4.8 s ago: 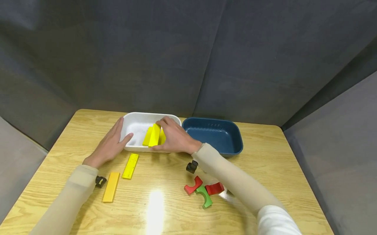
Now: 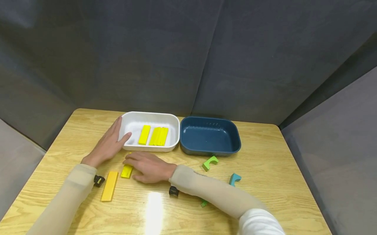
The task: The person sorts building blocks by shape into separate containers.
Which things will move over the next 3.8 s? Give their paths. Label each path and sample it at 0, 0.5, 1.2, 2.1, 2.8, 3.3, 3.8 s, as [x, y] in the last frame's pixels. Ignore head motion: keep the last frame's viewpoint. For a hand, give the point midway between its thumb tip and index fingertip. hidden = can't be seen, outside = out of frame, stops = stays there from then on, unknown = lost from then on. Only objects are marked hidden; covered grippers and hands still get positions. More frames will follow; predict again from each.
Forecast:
yellow flat rectangular block: [128, 168] [130, 171] [133, 172] [135, 170] [137, 166] [142, 158] [146, 146]
right hand: [136, 167] [137, 168] [141, 170] [143, 167] [145, 164] [150, 157] [155, 145]

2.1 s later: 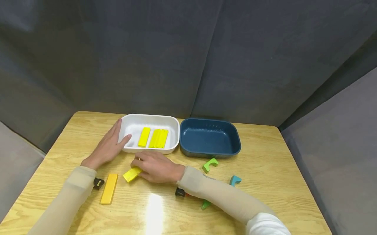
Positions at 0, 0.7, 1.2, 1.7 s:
yellow flat rectangular block: [135, 172] [137, 168] [142, 161] [146, 148]
right hand: [143, 169] [145, 166] [150, 159] [155, 147]

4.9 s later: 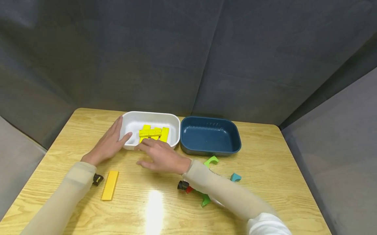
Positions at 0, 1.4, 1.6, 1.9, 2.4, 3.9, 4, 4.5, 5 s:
orange flat rectangular block: [110, 185] [110, 185] [110, 185] [109, 185] [109, 186] [119, 186] [120, 187] [131, 183] hidden
right hand: [144, 155] [119, 179] [118, 181] [117, 182] [117, 185] [126, 184] [127, 185] [137, 181] unknown

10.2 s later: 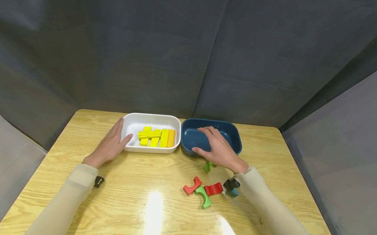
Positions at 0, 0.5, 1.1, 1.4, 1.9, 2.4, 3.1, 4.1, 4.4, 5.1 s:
right hand: [201, 139] [220, 142] [238, 140] [240, 140] unknown

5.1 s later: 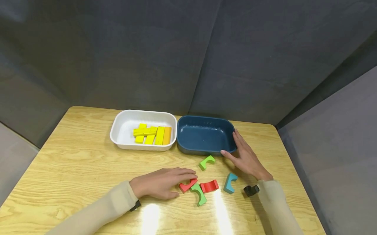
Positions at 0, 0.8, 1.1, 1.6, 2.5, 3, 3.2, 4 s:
red arch block: [188, 185] [185, 187] [183, 189] [180, 191] [181, 176] [184, 166] [187, 161] hidden
left hand: [193, 183] [192, 183] [189, 185] [187, 187] [187, 174] [191, 166] [193, 161] unknown

